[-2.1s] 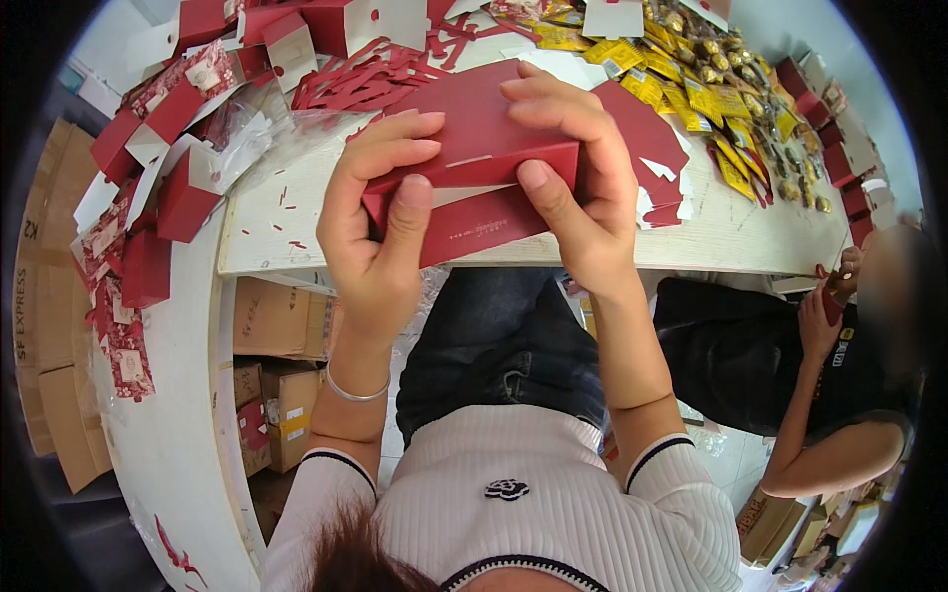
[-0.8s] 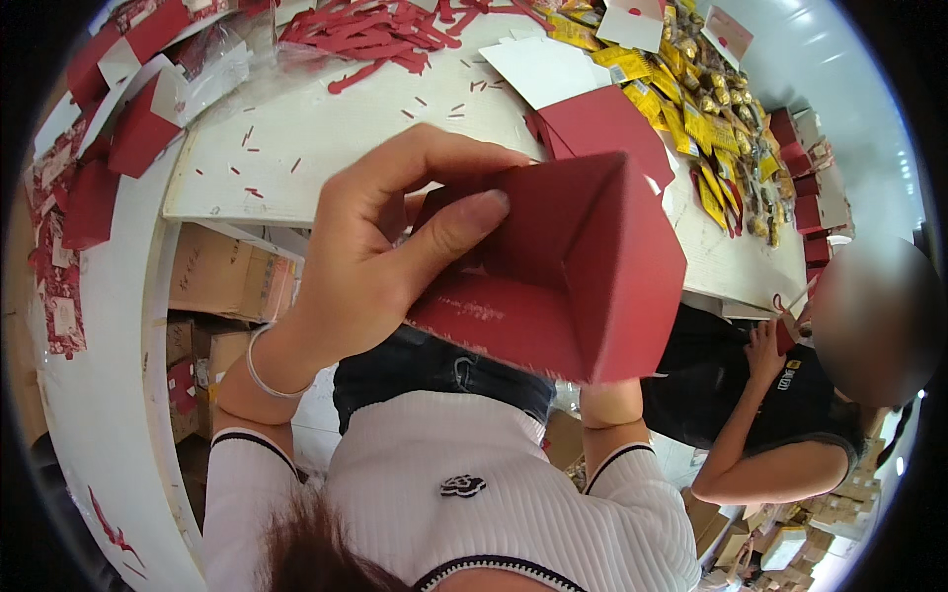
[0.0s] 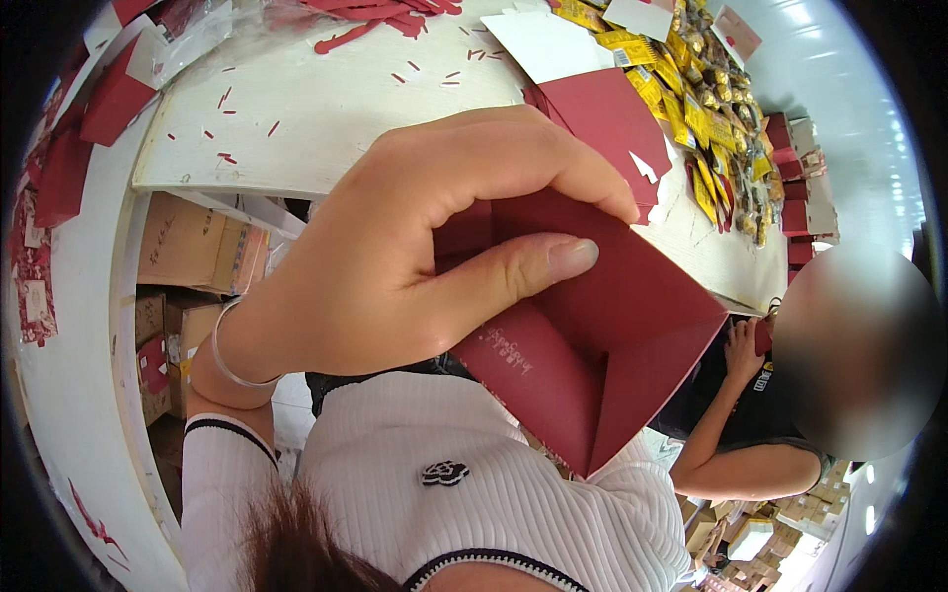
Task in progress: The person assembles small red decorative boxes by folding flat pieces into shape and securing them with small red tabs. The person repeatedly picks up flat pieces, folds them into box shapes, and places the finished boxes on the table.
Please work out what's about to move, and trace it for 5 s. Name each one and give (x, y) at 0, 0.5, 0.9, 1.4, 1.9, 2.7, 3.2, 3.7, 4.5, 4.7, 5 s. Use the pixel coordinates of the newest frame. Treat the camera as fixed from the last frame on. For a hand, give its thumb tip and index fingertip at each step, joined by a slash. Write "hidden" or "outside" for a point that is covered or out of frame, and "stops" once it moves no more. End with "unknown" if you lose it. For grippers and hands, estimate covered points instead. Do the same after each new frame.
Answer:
red floral gift box: (585, 337) (578, 343) (567, 310) (465, 155) (450, 106) (392, 128) (390, 116) (396, 116) stops
red paper handle strip: hidden hidden hidden hidden hidden hidden hidden hidden (461, 152) (479, 196) (443, 225)
left hand: (575, 266)/(609, 221) (566, 361)/(610, 245) (496, 414)/(588, 183) (304, 109)/(314, 63) (418, 131)/outside (393, 174)/(397, 156) (394, 166)/(400, 144) (361, 126)/(387, 148) (410, 112)/(441, 111) (414, 140)/(436, 126) (337, 150)/(402, 149)
right hand: (628, 453)/(600, 397) (602, 426)/(568, 355) (627, 363)/(562, 301) (734, 199)/(599, 138) (490, 191)/(488, 148) (472, 152)/(478, 150) (427, 186)/(408, 122) (459, 15)/(475, 8) (555, 213)/(528, 174) (550, 245)/(552, 217) (510, 229)/(511, 190)

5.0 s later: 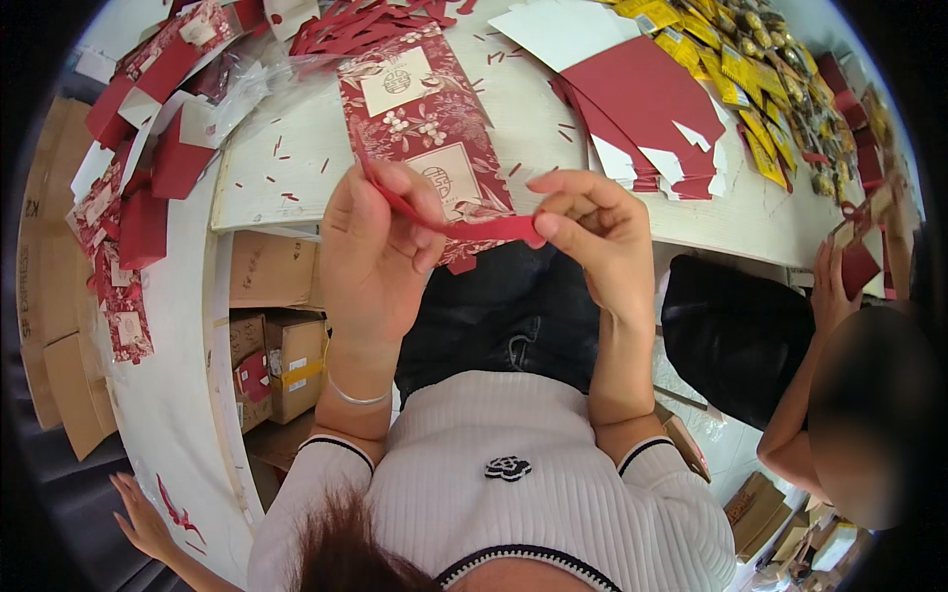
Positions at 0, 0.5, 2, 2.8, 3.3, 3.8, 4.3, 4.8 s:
red floral gift box: (422, 141) (422, 141) (422, 141) (422, 141) (421, 154) (422, 153) (418, 155) (405, 151)
red paper handle strip: (459, 229) (538, 258) (489, 255) (427, 104) (429, 129) (421, 127) (427, 116) hidden
left hand: (340, 186)/(396, 172) (520, 251)/(518, 214) (482, 246)/(480, 225) (370, 215)/(381, 202) (418, 170)/(423, 140) (406, 162)/(427, 148) (387, 162)/(415, 144) (403, 155)/(414, 144)
right hand: (540, 222)/(535, 184) (577, 225)/(580, 135) (497, 247)/(499, 195) (447, 107)/(441, 99) (447, 122)/(430, 111) (438, 120)/(424, 111) (433, 114)/(423, 106) (423, 149)/(422, 130)

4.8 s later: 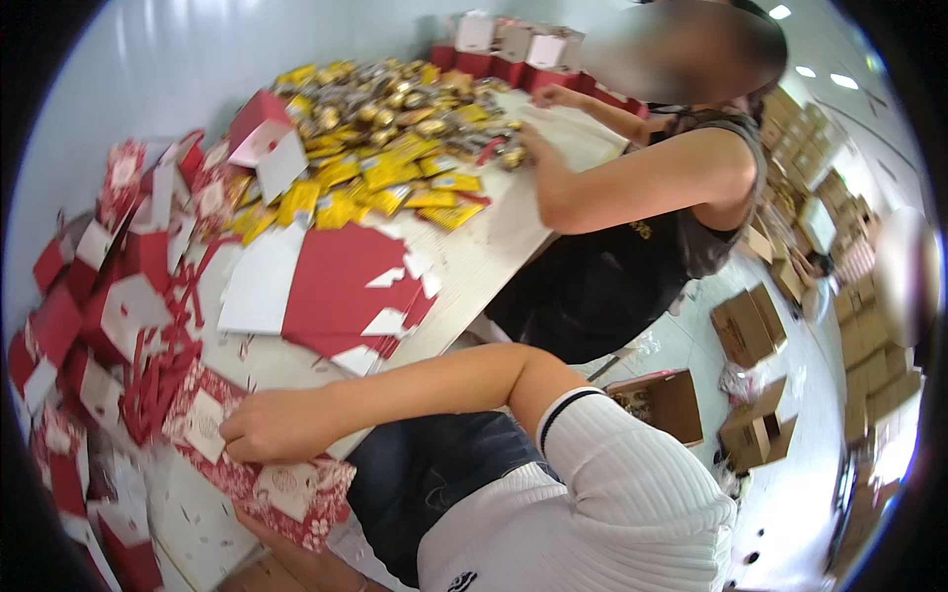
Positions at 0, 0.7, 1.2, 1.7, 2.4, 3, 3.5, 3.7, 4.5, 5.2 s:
red floral gift box: (255, 462) (252, 440) (247, 450) (252, 453) (199, 433) hidden hidden hidden hidden hidden
red floral gift box: hidden hidden hidden (332, 290) (332, 290) (326, 306) (280, 268) (213, 278) (238, 431) (224, 352)
left hand: (257, 458)/(255, 442) (261, 461)/(255, 453) (266, 468)/(258, 463) (248, 494)/(234, 487) (173, 456)/(174, 440) (267, 417)/(273, 402) (301, 395)/(223, 367) (277, 369)/(166, 368) (212, 497)/(191, 460) (155, 492)/(169, 415)
right hand: (261, 458)/(251, 447) (243, 437)/(245, 432) (241, 450)/(229, 441) (221, 440)/(207, 428) (290, 476)/(219, 384) (295, 301)/(303, 288) (219, 265)/(260, 260) (141, 314)/(192, 309) (341, 494)/(227, 490) (281, 388)/(227, 262)

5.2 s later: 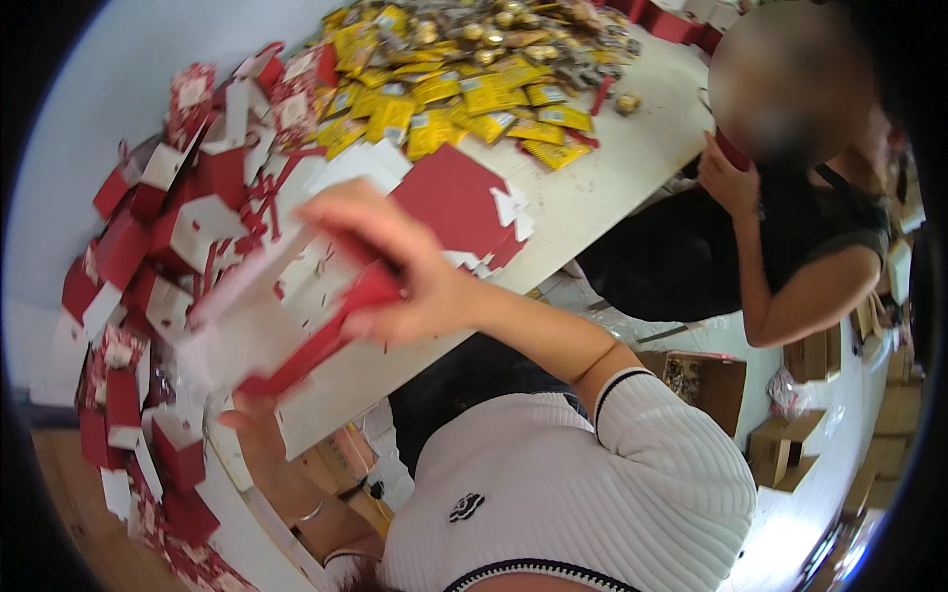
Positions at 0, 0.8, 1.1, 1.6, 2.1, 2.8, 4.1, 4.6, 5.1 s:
red floral gift box: (296, 311) (321, 301) (325, 312) (305, 329) (314, 316) (294, 325) (305, 365) (306, 355) (281, 357)
left hand: (219, 427)/(237, 348) (254, 353)/(214, 273) (291, 357)/(237, 279) (267, 348)/(238, 328) (300, 353)/(282, 334) (277, 339)/(251, 317) (325, 423)/(279, 373) (333, 404)/(303, 366) (301, 402)/(287, 370)
right hand: (354, 357)/(299, 229) (352, 300)/(321, 204) (350, 305)/(319, 213) (335, 303)/(300, 253) (343, 289)/(318, 272) (329, 308)/(294, 270) (328, 380)/(300, 366) (339, 345)/(308, 341) (345, 265)/(328, 260)

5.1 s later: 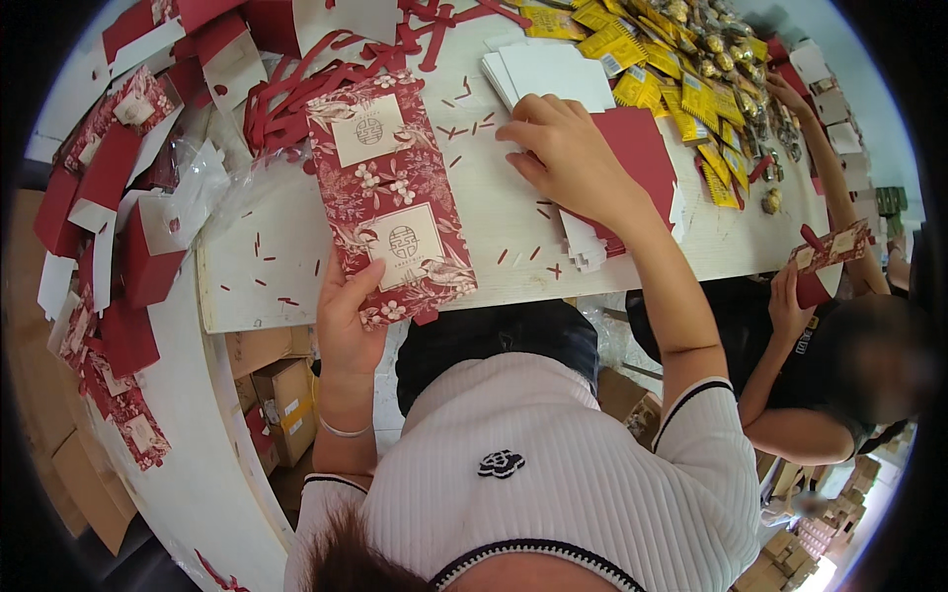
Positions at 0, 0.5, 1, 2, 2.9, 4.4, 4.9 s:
red floral gift box: (390, 200) (430, 213) (430, 201) (430, 201) (430, 201) (441, 205) (449, 203)
red paper handle strip: hidden (404, 39) outside (479, 251) (455, 268) (444, 183) (433, 164)
left hand: (373, 266)/(369, 216) (398, 264)/(407, 237) (289, 235)/(288, 205) (459, 254)/(462, 223) (454, 279)/(431, 225) (401, 209)/(423, 197) (408, 217)/(435, 211)
right hand: (519, 148)/(506, 130) (425, 65)/(421, 60) outside (499, 252)/(496, 240) (475, 267)/(461, 255) (442, 190)/(434, 169) (448, 174)/(425, 141)

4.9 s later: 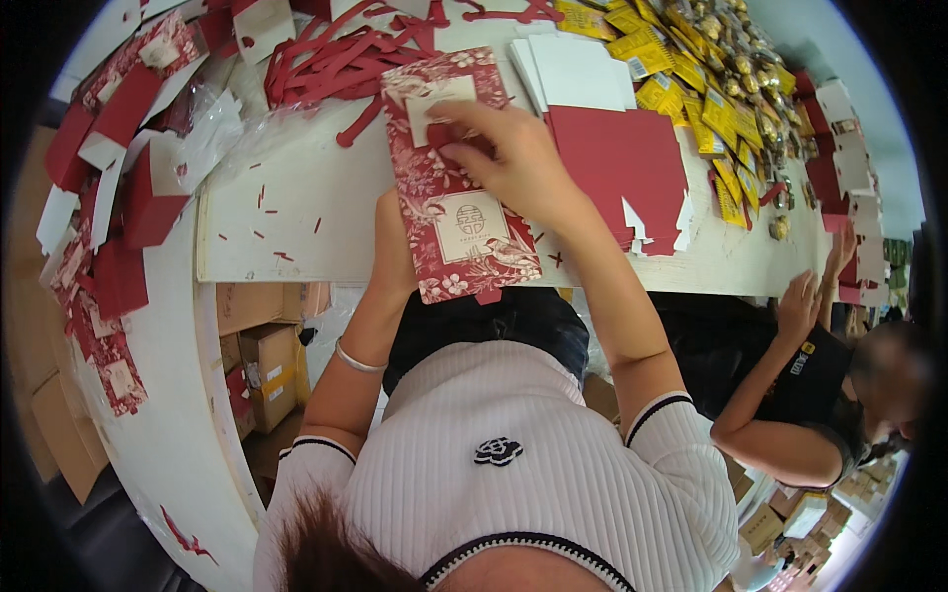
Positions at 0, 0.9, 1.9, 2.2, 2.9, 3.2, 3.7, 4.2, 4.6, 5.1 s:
red floral gift box: (456, 178) outside hidden hidden hidden hidden hidden hidden hidden hidden
red floral gift box: (610, 148) (585, 152) (472, 139) (470, 154) (503, 128) (523, 150) (464, 161) (480, 154) (481, 144) (465, 156)
left hand: (413, 186)/(441, 184) (435, 212)/(440, 224) (471, 153)/(456, 97) (368, 123)/(435, 111) (437, 132)/(401, 23) (444, 158)/(422, 28) (406, 139)/(402, 84) (462, 153)/(425, 68) (461, 168)/(402, 69) (452, 164)/(396, 81)
right hand: (459, 146)/(440, 110) (585, 89)/(594, 87) (593, 40)/outside (565, 198)/(512, 170) (558, 143)/(599, 50) (569, 149)/(614, 68) (613, 156)/(560, 81) (552, 138)/(567, 96) (515, 163)/(521, 116) (522, 152)/(520, 99)

